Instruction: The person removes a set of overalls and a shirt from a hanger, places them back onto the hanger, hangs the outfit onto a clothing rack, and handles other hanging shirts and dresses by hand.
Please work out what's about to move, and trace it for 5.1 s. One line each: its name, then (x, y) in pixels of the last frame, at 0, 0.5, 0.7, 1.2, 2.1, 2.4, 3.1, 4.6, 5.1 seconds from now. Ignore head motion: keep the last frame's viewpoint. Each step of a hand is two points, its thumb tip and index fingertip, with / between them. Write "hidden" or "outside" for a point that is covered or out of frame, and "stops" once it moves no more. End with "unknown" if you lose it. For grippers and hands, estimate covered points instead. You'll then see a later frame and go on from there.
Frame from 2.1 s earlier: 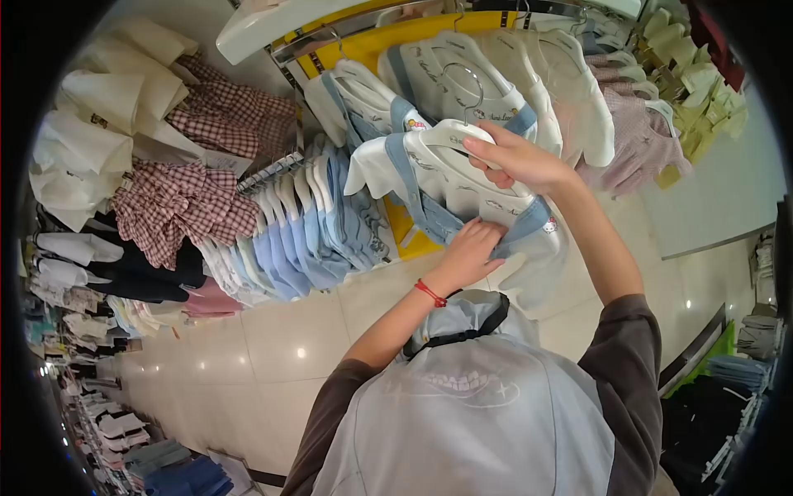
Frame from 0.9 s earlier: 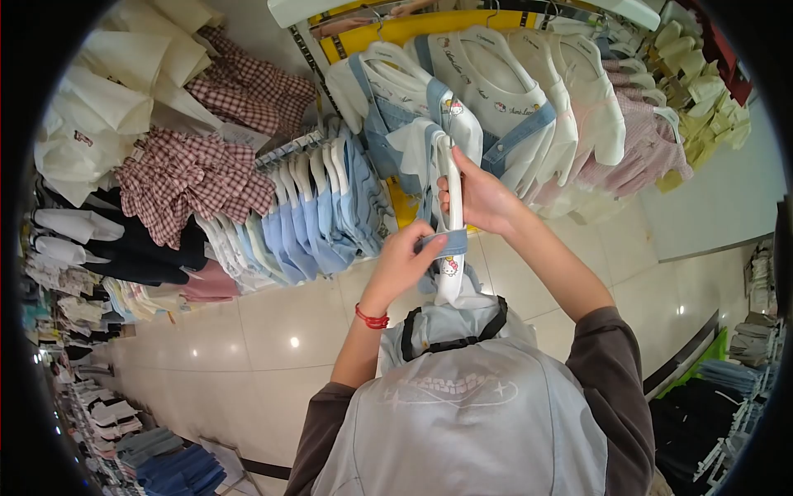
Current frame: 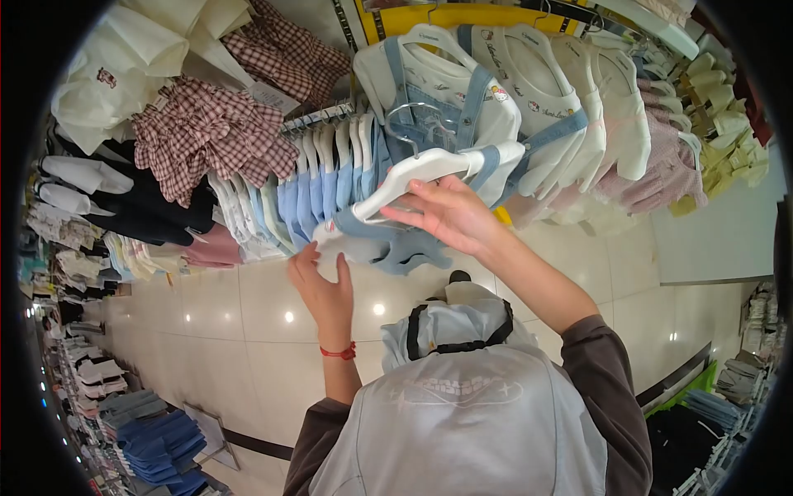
white printed shirt on a white hanger: (415, 198) (403, 226) (395, 231) (505, 264) (580, 146) (535, 94) (509, 79) (542, 80) (542, 80)
light blue denim overalls: (409, 248) (394, 267) (393, 269) (450, 268) (561, 200) (486, 151) (490, 148) (477, 148) (477, 148)
white printed shirt on a white hanger: (436, 87) (436, 87) (436, 87) (436, 87) (434, 102) (416, 115) (433, 82) (450, 100) (437, 98)
light blue denim overalls: (424, 128) (424, 128) (424, 128) (424, 128) (456, 143) (427, 144) (407, 112) (452, 167) (439, 164)
left hand: (341, 256)/(315, 241) (326, 253)/(340, 245) (363, 261)/(364, 253) (465, 315)/(467, 298) (437, 124)/(441, 122) (408, 128)/(416, 125) (469, 118)/(478, 110) (354, 133)/(350, 123) (351, 163)/(341, 146)
right hand: (418, 181)/(403, 170) (434, 178)/(423, 169) (427, 186)/(415, 179) (528, 236)/(537, 215) (578, 92)/(573, 103) (517, 28)/(521, 40) (477, 29)/(483, 33) (610, 164)/(601, 164) (509, 198)/(513, 190)

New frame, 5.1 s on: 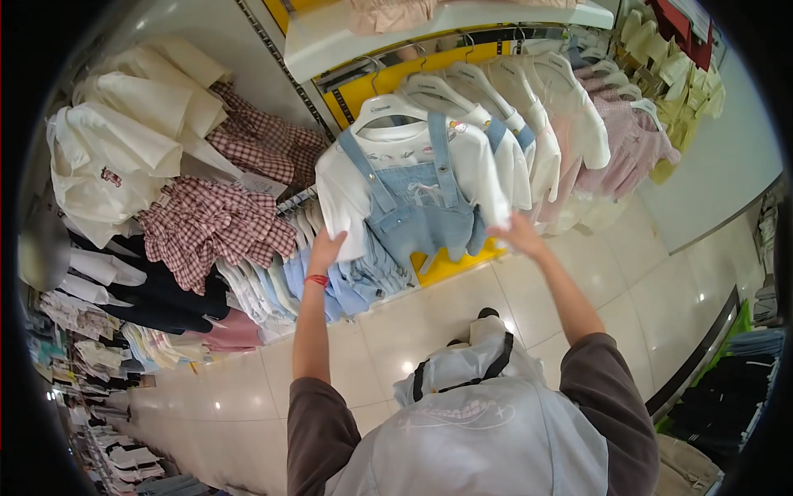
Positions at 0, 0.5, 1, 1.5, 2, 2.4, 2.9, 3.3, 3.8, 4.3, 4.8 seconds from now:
white printed shirt on a white hanger: (477, 124) (477, 124) (479, 143) (452, 132) stops
light blue denim overalls: (419, 213) (394, 202) (384, 203) (398, 204) (396, 207) (417, 187) (421, 197) (417, 189) (429, 186) (418, 222) (438, 252)
left hand: (345, 231)/(333, 218) (447, 256)/(446, 252) (438, 259)/(438, 256) (500, 290)/(500, 279) (403, 144)/(385, 146) (408, 149)/(400, 157) (424, 225)/(415, 216) (373, 165)/(364, 152) (371, 126)/(370, 124) (369, 138)/(376, 138) (408, 207)/(413, 210)
right hand: (490, 226)/(492, 217) (498, 224)/(525, 208) (572, 180)/(560, 177) (470, 186)/(469, 180) (407, 146)/(410, 153) (406, 188)/(423, 176) (424, 233)/(423, 223) (432, 232)/(427, 222) (447, 205)/(443, 198) (457, 204)/(449, 194) (478, 241)/(468, 235)

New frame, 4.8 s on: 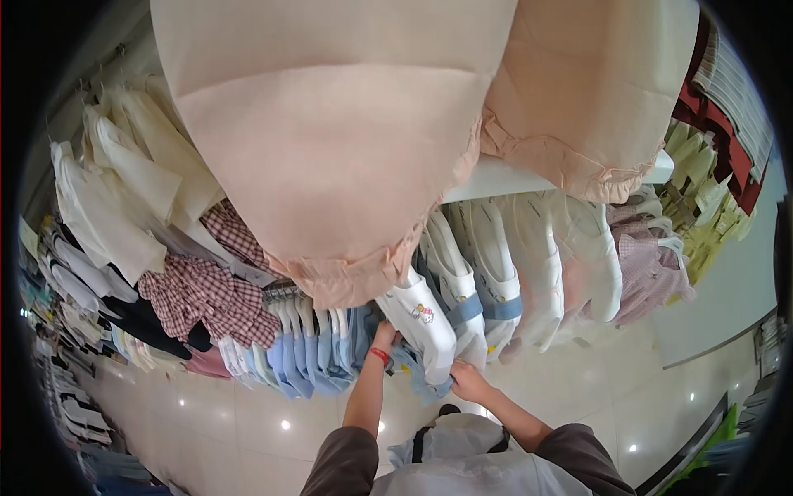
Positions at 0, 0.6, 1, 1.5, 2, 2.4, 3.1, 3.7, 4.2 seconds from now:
light blue denim overalls: (452, 310) (452, 310) (452, 310) (452, 310) (468, 315) (451, 330) (422, 330) stops
light blue denim overalls: (415, 372) (463, 412) (459, 418) (481, 386) (484, 363) (470, 381) hidden hidden hidden
left hand: (398, 319)/(402, 323) (445, 423)/(447, 425) (428, 430)/(427, 429) (478, 384)/(474, 376) (483, 328)/(470, 323) (476, 358)/(474, 346) (451, 381)/(449, 362) (437, 399)/(438, 387) (434, 395)/(431, 378)
right hand: (454, 379)/(445, 372) (488, 398)/(483, 393) (499, 426)/(495, 421) (496, 408)/(503, 403) (481, 318)/(494, 289) (469, 342)/(480, 331) (444, 368)/(444, 352) (461, 248)/(454, 244) (465, 250)/(458, 250)

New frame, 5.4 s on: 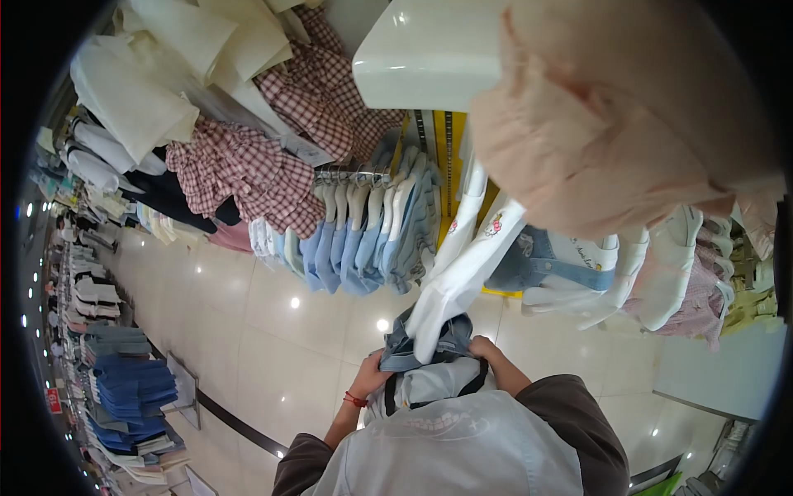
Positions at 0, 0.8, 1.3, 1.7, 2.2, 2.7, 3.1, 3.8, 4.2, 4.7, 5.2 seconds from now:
light blue denim overalls: (434, 337) (378, 316) (425, 304) (432, 286) (464, 259) (459, 276) (460, 290) (421, 277) (359, 225) (384, 190) (363, 158)
light blue denim overalls: (403, 347) (357, 326) (390, 313) (378, 274) (397, 266) (408, 274) (425, 328) (379, 301) (314, 324) (354, 252) (366, 239)
left hand: (395, 366)/(393, 356) (392, 340)/(366, 310) (379, 277)/(376, 268) (377, 235)/(385, 231) (394, 187)/(413, 173) (450, 314)/(474, 269) (447, 308)/(452, 291) (365, 286)/(371, 270) (254, 348)/(259, 316) (362, 191)/(359, 178) (344, 197)/(343, 189)
right hand: (464, 344)/(472, 346) (398, 332)/(403, 305) (487, 287)/(494, 281) (523, 266)/(504, 261) (558, 224)/(551, 208) (447, 281)/(454, 269) (465, 284)/(469, 286) (437, 230)/(431, 232) (348, 91)/(339, 93) (342, 146)/(349, 119) (381, 212)/(400, 195)

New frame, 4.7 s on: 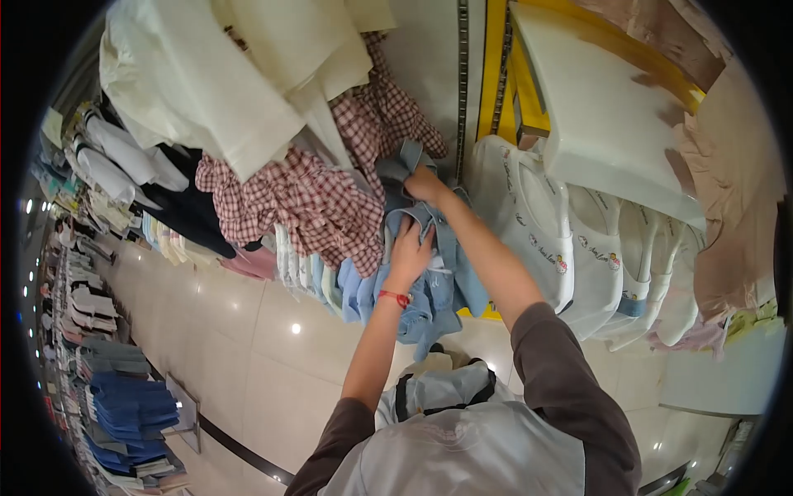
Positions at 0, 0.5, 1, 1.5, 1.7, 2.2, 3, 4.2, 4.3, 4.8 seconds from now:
light blue denim overalls: (446, 229) (442, 194) (424, 223) (441, 295) stops
light blue denim overalls: (421, 291) (432, 278) (429, 316) (506, 327) (518, 317) (525, 312) (481, 308) (479, 306) (479, 310) (509, 323)
left hand: (431, 230)/(426, 217) (411, 236)/(408, 227) (416, 300)/(417, 292) (508, 288)/(514, 304) (477, 252)/(482, 274) (491, 249)/(495, 243) (444, 251)/(453, 238) (492, 278)/(489, 196) (469, 244)/(471, 183) (461, 296)/(480, 280)
right hand: (399, 180)/(405, 152) (442, 251)/(457, 234) (420, 249)/(444, 219) (511, 330)/(528, 310) (554, 323)/(561, 319) (585, 321)/(596, 311) (529, 326)/(529, 323) (464, 367)/(469, 352) (517, 340)/(519, 329) (575, 319)/(576, 307)

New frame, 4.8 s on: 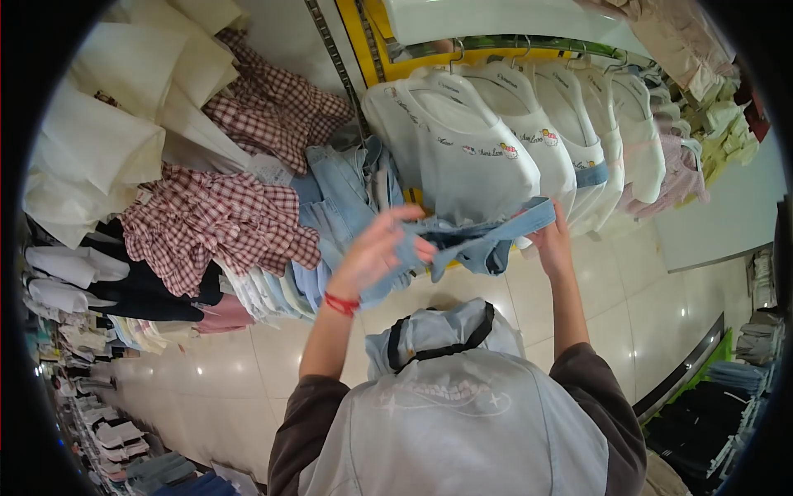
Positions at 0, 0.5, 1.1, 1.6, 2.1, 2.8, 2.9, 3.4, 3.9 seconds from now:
white printed shirt on a white hanger: (458, 149) (458, 149) (458, 149) (458, 149) (458, 149) (528, 203) (546, 226) (523, 260) (486, 227)
light blue denim overalls: (471, 242) (454, 289) (448, 288) (460, 254) (444, 254) (424, 252) (427, 247) (442, 250) (421, 267)
left hand: (402, 233)/(418, 210) (459, 299)/(464, 252) (445, 271)/(451, 261) (395, 210)/(394, 201) (409, 199)/(405, 192) (380, 195)/(362, 184) (388, 196)/(368, 182) (460, 240)/(440, 204) (453, 209)/(430, 175)
right hand: (540, 210)/(535, 199) (465, 290)/(455, 273) (470, 291)/(464, 281) (557, 262)/(552, 251) (492, 164)/(512, 120) (562, 173)/(567, 149) (600, 210)/(603, 184) (521, 253)/(515, 231) (550, 225)/(559, 217)

